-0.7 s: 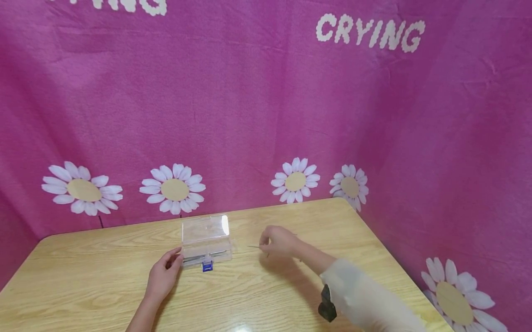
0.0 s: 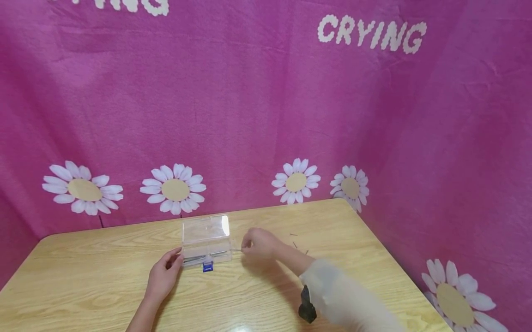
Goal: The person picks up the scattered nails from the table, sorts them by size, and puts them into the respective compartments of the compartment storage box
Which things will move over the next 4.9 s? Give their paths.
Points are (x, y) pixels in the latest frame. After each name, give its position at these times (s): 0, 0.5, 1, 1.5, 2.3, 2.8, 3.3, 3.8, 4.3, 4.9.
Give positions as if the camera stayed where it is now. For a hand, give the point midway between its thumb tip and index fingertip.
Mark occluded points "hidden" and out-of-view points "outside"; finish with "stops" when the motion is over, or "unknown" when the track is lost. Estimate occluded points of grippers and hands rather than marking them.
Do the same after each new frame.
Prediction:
long metal nail: (236, 250) (226, 250) (216, 254) (214, 253) hidden hidden hidden hidden hidden hidden
right hand: (248, 247) (237, 246) (228, 248) (227, 248) (236, 246) (251, 248) (267, 248) (285, 247) (300, 248) (308, 250)

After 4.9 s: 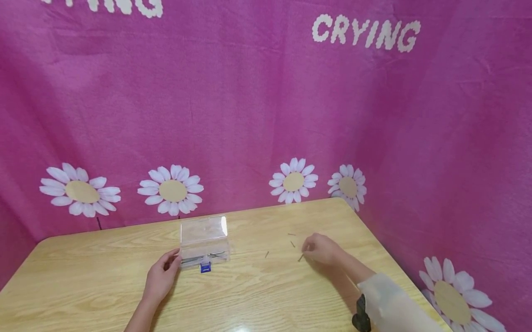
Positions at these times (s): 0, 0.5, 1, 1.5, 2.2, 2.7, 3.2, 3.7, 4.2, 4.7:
long metal nail: (301, 256) (299, 256) (296, 251) (285, 248) (267, 245) (253, 247) (240, 248) (226, 248) (219, 249) (213, 252)
right hand: (306, 249) (305, 251) (303, 249) (294, 245) (277, 243) (263, 244) (250, 246) (237, 245) (230, 246) (225, 248)

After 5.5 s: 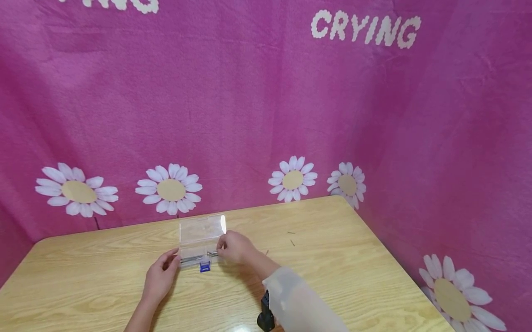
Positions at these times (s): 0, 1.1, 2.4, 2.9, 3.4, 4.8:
short metal nail: (292, 243) (292, 243) hidden (292, 242) (292, 242) (280, 239)
right hand: (225, 248) (239, 239) (288, 237) (297, 241) (297, 242) (284, 236)

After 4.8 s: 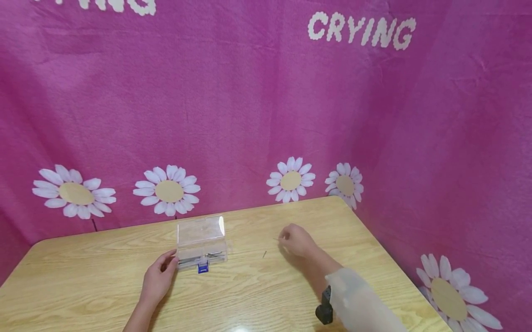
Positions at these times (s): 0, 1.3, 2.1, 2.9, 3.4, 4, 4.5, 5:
short metal nail: (278, 240) (253, 237) (233, 239) (218, 242) (215, 243) hidden hidden hidden
right hand: (283, 237) (260, 234) (241, 236) (227, 239) (224, 240) (224, 239) (227, 237) (245, 233)

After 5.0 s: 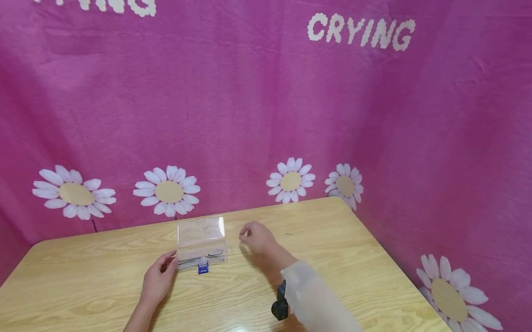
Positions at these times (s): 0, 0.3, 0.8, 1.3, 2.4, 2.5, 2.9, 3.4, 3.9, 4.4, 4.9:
short metal nail: (288, 233) (288, 233) (288, 233) (288, 233) (288, 236) (288, 236) (282, 234) (269, 231) (255, 230) (241, 232) (230, 235)
right hand: (245, 234) (257, 231) (274, 229) (292, 230) (293, 234) (293, 234) (287, 234) (274, 230) (262, 230) (248, 230) (238, 233)

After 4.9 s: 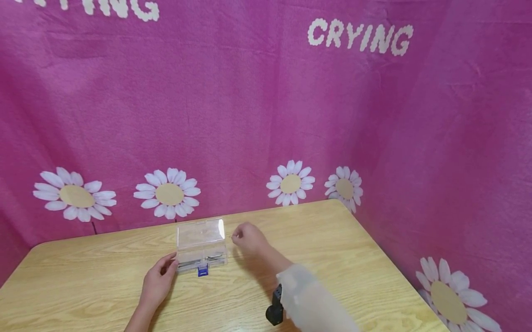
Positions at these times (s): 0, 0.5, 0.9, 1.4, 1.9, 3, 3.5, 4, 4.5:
short metal nail: (230, 237) (225, 240) (220, 242) (217, 244) hidden hidden hidden hidden hidden
right hand: (239, 235) (233, 239) (230, 240) (227, 242) (228, 243) (227, 241) (242, 242) (255, 244) (267, 247)

